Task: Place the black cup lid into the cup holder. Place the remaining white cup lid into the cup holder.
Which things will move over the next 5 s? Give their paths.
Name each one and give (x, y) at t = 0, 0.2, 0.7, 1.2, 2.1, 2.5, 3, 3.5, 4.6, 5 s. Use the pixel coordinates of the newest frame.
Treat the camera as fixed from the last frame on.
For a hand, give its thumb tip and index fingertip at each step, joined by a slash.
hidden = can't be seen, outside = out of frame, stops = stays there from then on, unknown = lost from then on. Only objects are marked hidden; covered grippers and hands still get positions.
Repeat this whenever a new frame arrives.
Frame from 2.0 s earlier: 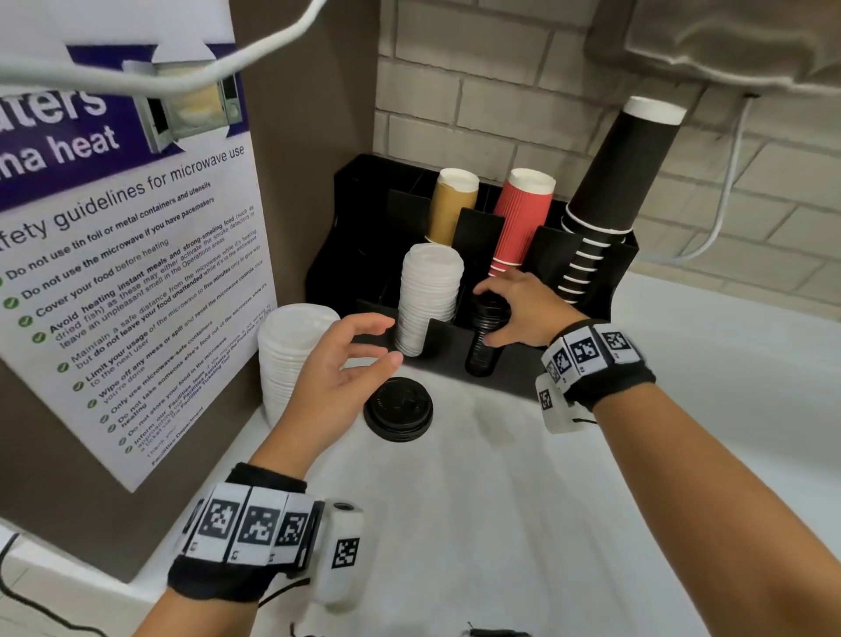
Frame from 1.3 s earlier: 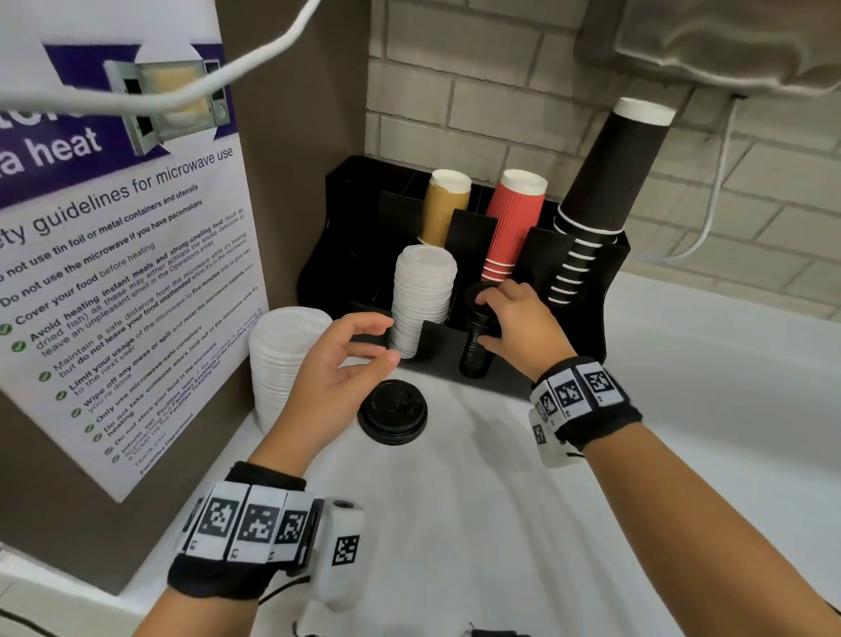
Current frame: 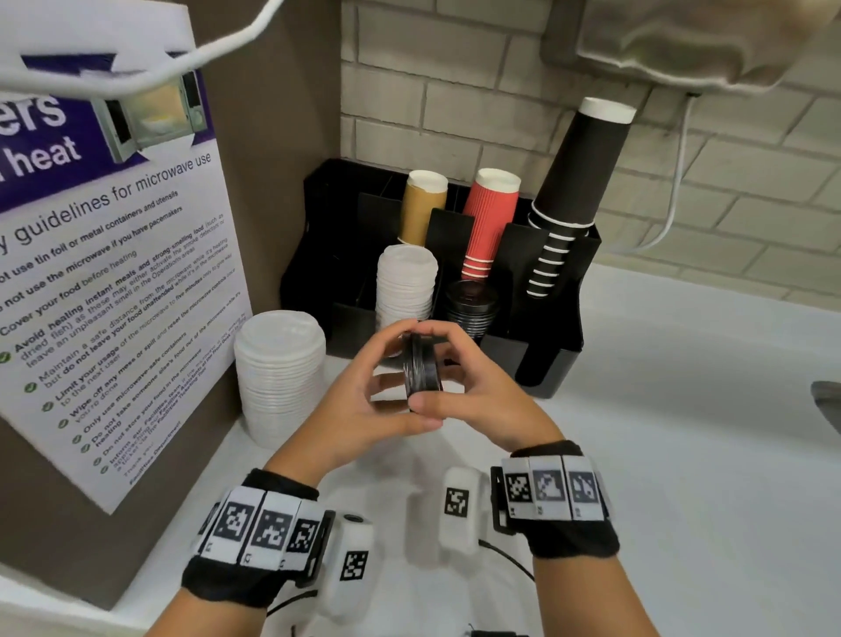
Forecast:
small bunch of black cup lids: (420, 366) (434, 372) (436, 358) (478, 267) (459, 294) (458, 299) (473, 290) stops
stack of large white cup lids: (280, 374) (280, 374) (280, 374) (280, 374) (280, 374) (280, 374) (280, 374) (301, 384) (448, 373) (438, 375)
left hand: (441, 428)/(426, 321) (446, 429)/(436, 320) (456, 426)/(442, 312) (414, 378)/(401, 317) (400, 365)/(398, 329) (400, 368)/(400, 334) (391, 304)/(402, 281) (345, 344)/(312, 332) (402, 307)/(421, 290) (395, 312)/(405, 300)
right hand: (406, 405)/(409, 331) (432, 404)/(434, 328) (425, 400)/(434, 325) (465, 297)/(473, 251) (454, 324)/(452, 279) (457, 318)/(454, 281) (349, 368)/(356, 325) (294, 423)/(299, 349) (427, 377)/(454, 309) (424, 375)/(451, 323)

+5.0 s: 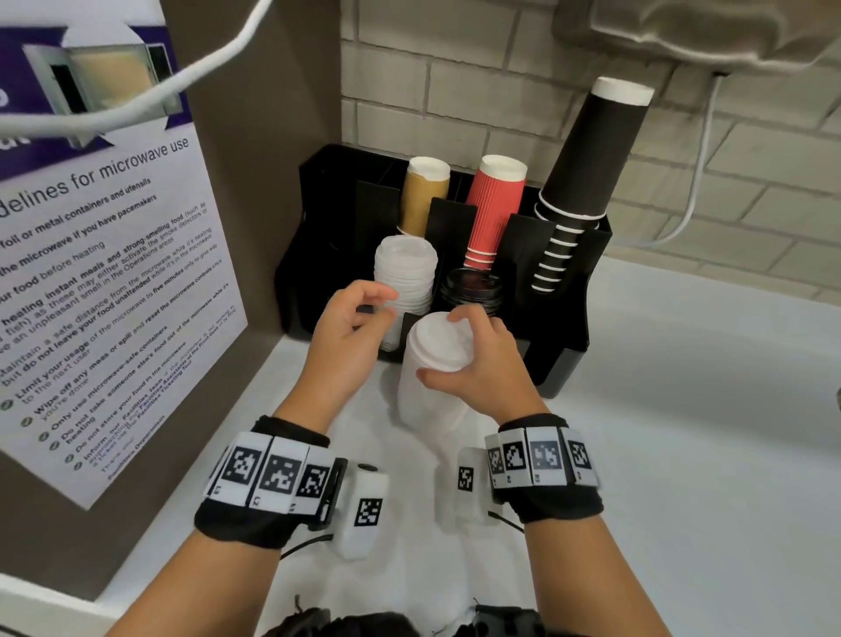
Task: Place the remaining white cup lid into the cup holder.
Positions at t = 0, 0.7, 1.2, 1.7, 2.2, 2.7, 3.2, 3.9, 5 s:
small bunch of white cup lids: hidden (451, 320) (452, 322) (459, 329) (491, 314) (528, 322) (532, 366) (533, 357) (533, 357)
small bunch of white cup lids: hidden hidden hidden hidden hidden hidden hidden (434, 347) (441, 325)
left hand: (387, 308)/(398, 295) (460, 375)/(434, 273) (458, 377)/(435, 278) (465, 389)/(446, 286) (476, 377)/(448, 272) (410, 330)/(404, 298) (404, 334)/(401, 307) (397, 328)/(395, 302) (455, 387)/(437, 277)
right hand: (417, 373)/(447, 320) (438, 352)/(448, 260) (443, 366)/(449, 282) (441, 370)/(449, 287) (475, 346)/(482, 267) (540, 359)/(542, 306) (535, 356)/(528, 335) (421, 385)/(439, 329) (428, 360)/(441, 284)

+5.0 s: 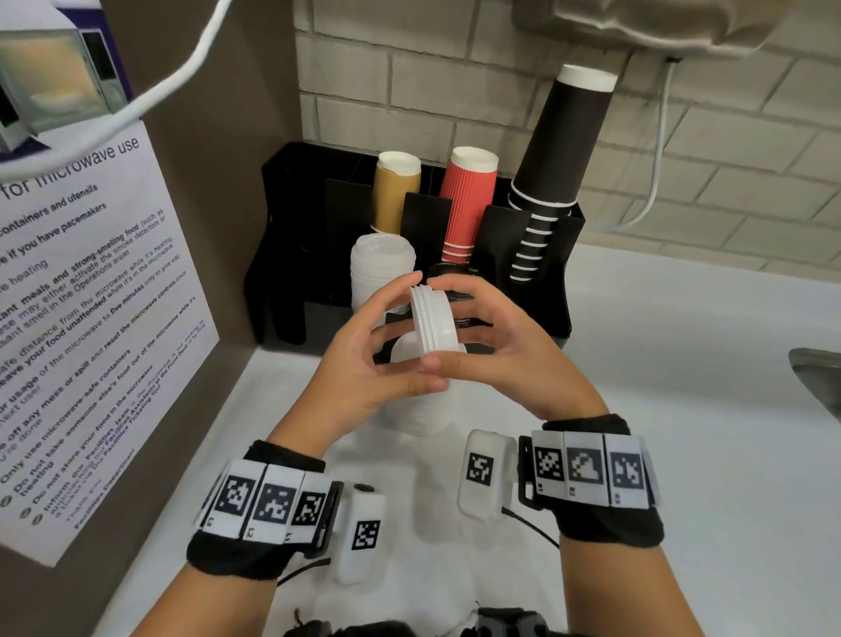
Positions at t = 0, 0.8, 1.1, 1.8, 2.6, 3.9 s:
small bunch of white cup lids: (435, 323) (517, 296) (510, 323) (511, 342) (518, 341) hidden
small bunch of white cup lids: hidden hidden hidden hidden (420, 354) (459, 338)
left hand: (453, 386)/(423, 274) (375, 321)/(369, 289) (386, 328)/(385, 298) (382, 336)/(381, 308) (380, 339)/(378, 312) (477, 397)/(441, 288)
right hand: (423, 360)/(428, 281) (515, 330)/(520, 270) (515, 356)/(501, 301) (521, 362)/(504, 306) (403, 391)/(422, 334) (440, 371)/(445, 302)

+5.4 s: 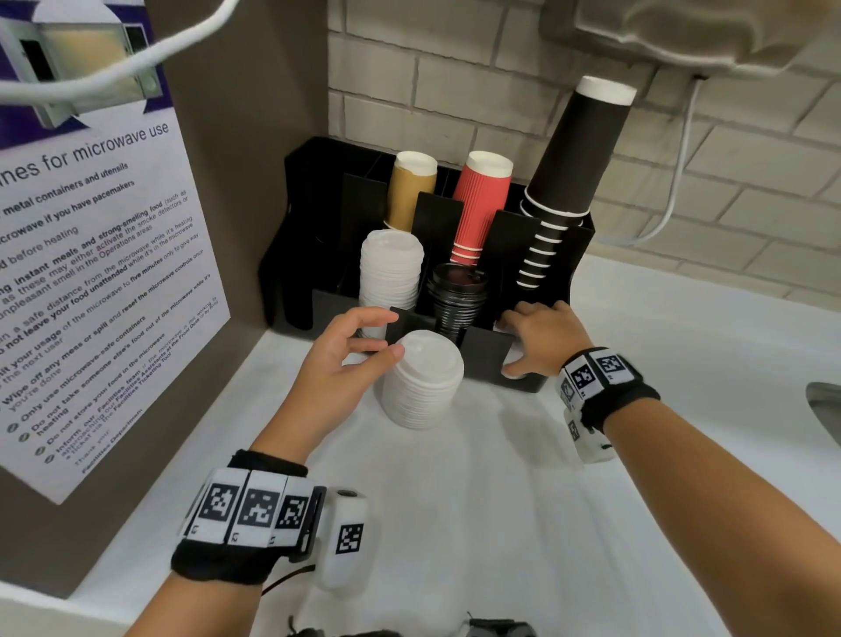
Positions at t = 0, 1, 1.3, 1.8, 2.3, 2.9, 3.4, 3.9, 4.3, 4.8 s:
small bunch of white cup lids: hidden (416, 355) (415, 352) (420, 330) (423, 341) (536, 293) (511, 328) (513, 330) (523, 328) (523, 328)
left hand: (400, 347)/(401, 316) (375, 334)/(374, 304) (372, 335)/(370, 307) (433, 379)/(407, 289) (443, 399)/(416, 296) (383, 342)/(382, 309) (375, 343)/(374, 313) (377, 347)/(378, 318) (371, 349)/(371, 320) (370, 347)/(371, 320)
right hand: (500, 370)/(500, 324) (394, 389)/(425, 340) (398, 384)/(423, 335) (408, 352)/(418, 294) (411, 376)/(420, 307) (520, 306)/(538, 258) (512, 356)/(498, 301) (508, 357)/(506, 313) (432, 357)/(439, 330) (392, 398)/(416, 347)

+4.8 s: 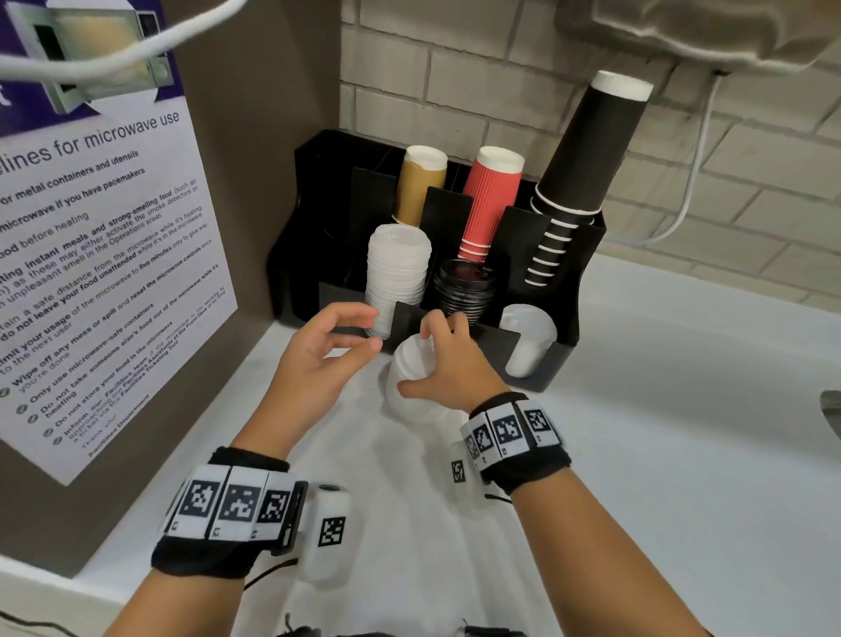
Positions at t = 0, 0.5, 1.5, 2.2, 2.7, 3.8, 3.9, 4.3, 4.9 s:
small bunch of white cup lids: (415, 359) (422, 329) (437, 334) (525, 312) (522, 319) (529, 316) stops
small bunch of white cup lids: hidden hidden hidden hidden hidden (410, 358) (418, 353) (441, 337) (450, 354)
left hand: (375, 340)/(377, 314) (436, 389)/(411, 289) (445, 397)/(431, 295) (393, 336)/(390, 295) (394, 336)/(394, 299) (373, 334)/(370, 301) (380, 335)/(375, 302) (452, 396)/(429, 297) (462, 418)/(449, 307)
right hand: (396, 392)/(421, 342) (405, 355)/(422, 292) (416, 375)/(435, 310) (522, 347)/(520, 287) (514, 355)/(514, 298) (395, 388)/(415, 343) (402, 379)/(423, 334) (418, 372)/(428, 300) (438, 387)/(445, 316)

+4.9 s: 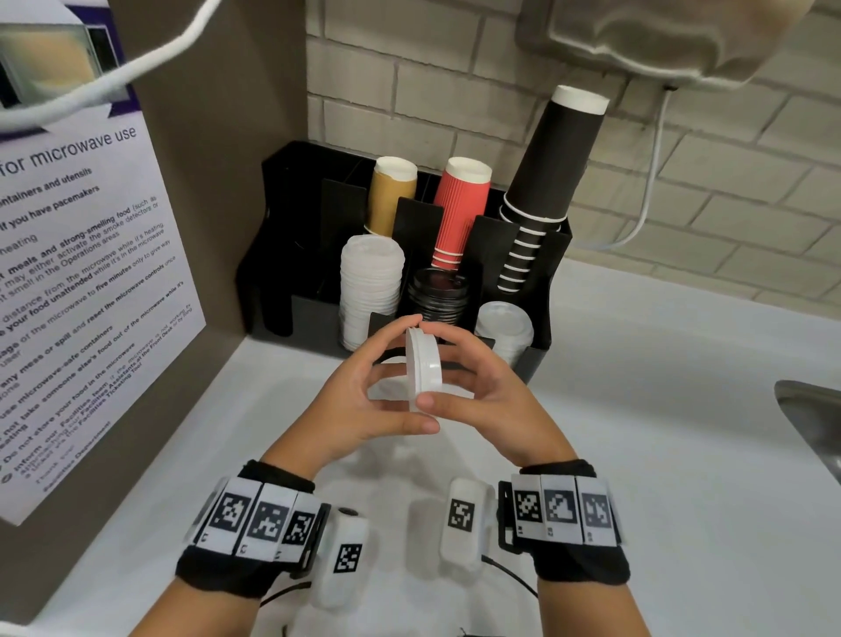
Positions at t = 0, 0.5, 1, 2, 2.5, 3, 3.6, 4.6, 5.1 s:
small bunch of white cup lids: (423, 366) (470, 315) (502, 306) (506, 320) (506, 320) (506, 320) (506, 320) hidden hidden
small bunch of white cup lids: hidden hidden hidden (386, 382) (398, 354) (419, 373) (414, 368) (500, 311) (495, 312)
left hand: (439, 428)/(423, 318) (422, 405)/(390, 305) (366, 358)/(359, 320) (362, 357)/(357, 326) (375, 370)/(360, 325) (421, 420)/(406, 325) (425, 425)/(406, 322) (359, 364)/(365, 330) (370, 365)/(374, 330)
right hand: (414, 398)/(419, 327) (454, 337)/(478, 278) (508, 330)/(488, 292) (369, 415)/(393, 376) (386, 379)/(413, 348) (407, 392)/(406, 327) (401, 403)/(412, 333) (498, 336)/(492, 282) (503, 338)/(486, 310)

